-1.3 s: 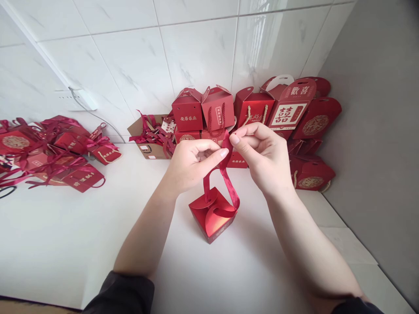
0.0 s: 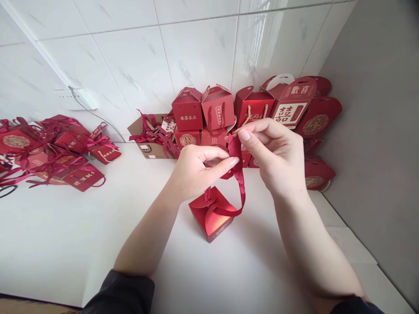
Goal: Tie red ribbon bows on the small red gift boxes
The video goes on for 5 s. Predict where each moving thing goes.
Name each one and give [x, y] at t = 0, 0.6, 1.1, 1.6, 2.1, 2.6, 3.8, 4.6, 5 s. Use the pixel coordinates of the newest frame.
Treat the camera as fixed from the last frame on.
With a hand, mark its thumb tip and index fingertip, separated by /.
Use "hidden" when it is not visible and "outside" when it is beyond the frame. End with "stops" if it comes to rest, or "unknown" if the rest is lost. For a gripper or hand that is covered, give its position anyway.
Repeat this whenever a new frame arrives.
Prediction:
small red gift box with petal flaps: [213, 215] [213, 215] [213, 215] [213, 215] [213, 215] [221, 217] [227, 216] [227, 214] [227, 217]
red satin ribbon: [237, 168] [237, 166] [235, 165] [232, 163] [239, 158] [234, 164] [243, 157] [248, 153] [246, 156]
left hand: [239, 159]/[235, 171] [243, 157]/[240, 160] [239, 154]/[236, 159] [237, 152]/[234, 158] [242, 170]/[249, 171] [228, 214]/[220, 197] [227, 210]/[236, 198] [229, 212]/[232, 210] [234, 213]/[234, 214]
right hand: [241, 133]/[240, 138] [239, 133]/[240, 139] [236, 136]/[235, 141] [229, 139]/[230, 149] [254, 128]/[251, 141] [253, 135]/[254, 146] [254, 131]/[254, 144] [261, 128]/[263, 144] [252, 129]/[253, 142]

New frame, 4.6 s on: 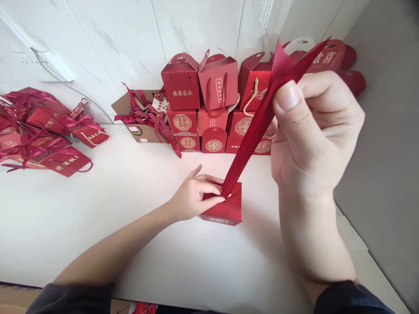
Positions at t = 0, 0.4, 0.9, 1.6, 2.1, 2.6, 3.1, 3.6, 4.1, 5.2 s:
small red gift box with petal flaps: [223, 205] [223, 209] [220, 218] [212, 218] [213, 218] [210, 217] [215, 217] stops
red satin ribbon: [253, 136] [249, 140] [247, 144] [243, 155] [215, 189] [217, 191] [215, 189] [213, 189] [215, 185] [218, 181]
left hand: [225, 201]/[228, 200] [230, 203]/[230, 204] [227, 210]/[226, 211] [214, 213]/[220, 216] [216, 212]/[220, 208] [214, 207]/[220, 204] [216, 207]/[222, 198] [218, 207]/[222, 200] [215, 201]/[216, 199] [218, 197]/[215, 195]
right hand: [281, 93]/[282, 119] [267, 97]/[267, 116] [266, 97]/[266, 118] [259, 122]/[265, 150] [227, 146]/[226, 147] [230, 209]/[244, 219] [217, 191]/[225, 202] [218, 185]/[221, 190] [219, 179]/[224, 182] [228, 173]/[234, 175]

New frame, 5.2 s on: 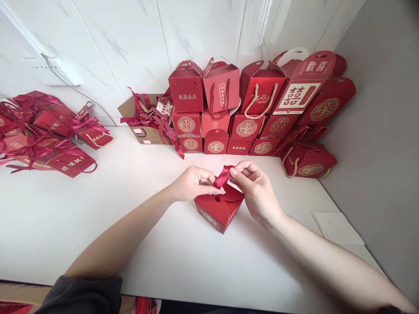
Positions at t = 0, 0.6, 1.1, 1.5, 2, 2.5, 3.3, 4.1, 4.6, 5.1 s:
red satin ribbon: [223, 178] [219, 178] [219, 180] [219, 180] [221, 178] [227, 176] [216, 202] [220, 195] [187, 223] [189, 220]
left hand: [222, 194]/[220, 192] [223, 191]/[224, 188] [224, 191]/[225, 189] [226, 193]/[227, 192] [225, 195]/[224, 195] [224, 191]/[225, 190] [225, 192]/[212, 205] [223, 199]/[206, 215] [224, 204]/[213, 214] [224, 203]/[213, 209]
right hand: [232, 170]/[238, 172] [226, 175]/[223, 185] [225, 175]/[227, 187] [222, 181]/[220, 181] [225, 179]/[224, 181] [241, 160]/[242, 158] [183, 238]/[180, 248] [177, 230]/[170, 237] [202, 228]/[202, 223] [222, 197]/[225, 199]

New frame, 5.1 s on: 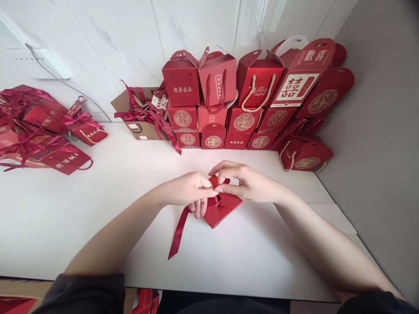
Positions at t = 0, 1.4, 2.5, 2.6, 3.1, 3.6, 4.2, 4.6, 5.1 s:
red satin ribbon: [185, 215] [224, 203] [218, 200] [217, 199] [218, 197] [218, 196] [230, 183] [241, 179] [230, 185]
left hand: [221, 197]/[209, 203] [217, 199]/[219, 203] [216, 184]/[218, 188] [216, 184]/[219, 188] [217, 184]/[220, 188] [218, 183]/[220, 188] [219, 185]/[220, 190] [220, 186]/[221, 188] [219, 188]/[207, 192]
right hand: [219, 191]/[222, 194] [226, 189]/[219, 189] [233, 186]/[224, 180] [235, 184]/[225, 178] [233, 180]/[225, 175] [229, 184]/[224, 173] [235, 175]/[234, 173] [268, 166]/[264, 164] [272, 174]/[281, 186]

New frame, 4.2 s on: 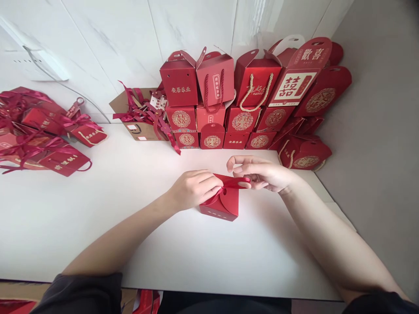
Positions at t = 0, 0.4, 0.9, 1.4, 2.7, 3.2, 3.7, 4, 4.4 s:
red satin ribbon: [229, 182] [240, 179] [229, 184] [225, 184] [217, 186] [217, 186] [216, 196] [218, 193] [215, 197]
left hand: [218, 185]/[219, 190] [219, 186]/[220, 188] [218, 188]/[206, 192] [216, 191]/[203, 197] [203, 194]/[189, 193] [198, 180]/[194, 186] [205, 184]/[192, 196] [203, 182]/[196, 198] [200, 189]/[188, 199]
right hand: [233, 175]/[232, 173] [267, 166]/[263, 163] [270, 173]/[280, 185] [267, 171]/[271, 172] [260, 174]/[267, 184] [263, 184]/[247, 178] [239, 173]/[241, 186] [240, 183]/[245, 206] [234, 196]/[239, 207]

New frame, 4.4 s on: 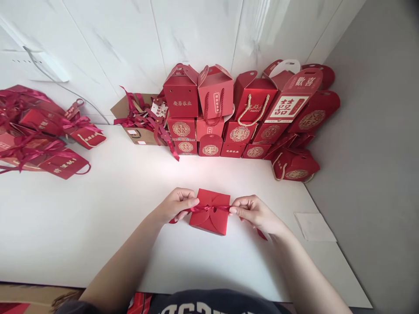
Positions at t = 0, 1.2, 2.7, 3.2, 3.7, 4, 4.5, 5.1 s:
small red gift box with petal flaps: [211, 212] [215, 203] [216, 214] [215, 215] [213, 222] [213, 224] [209, 214] [205, 211]
red satin ribbon: [211, 208] [215, 199] [216, 210] [214, 211] [218, 213] [218, 212] [213, 200] [211, 197]
left hand: [198, 200]/[186, 209] [201, 201]/[187, 211] [203, 207]/[189, 213] [197, 214]/[189, 221] [204, 224]/[207, 225] [212, 222]/[213, 224] [211, 201]/[211, 197] [208, 197]/[209, 196]
right hand: [229, 209]/[233, 218] [237, 199]/[238, 212] [234, 204]/[244, 217] [235, 204]/[241, 218] [230, 206]/[235, 219] [230, 206]/[235, 218] [232, 206]/[232, 217] [225, 208]/[227, 212]

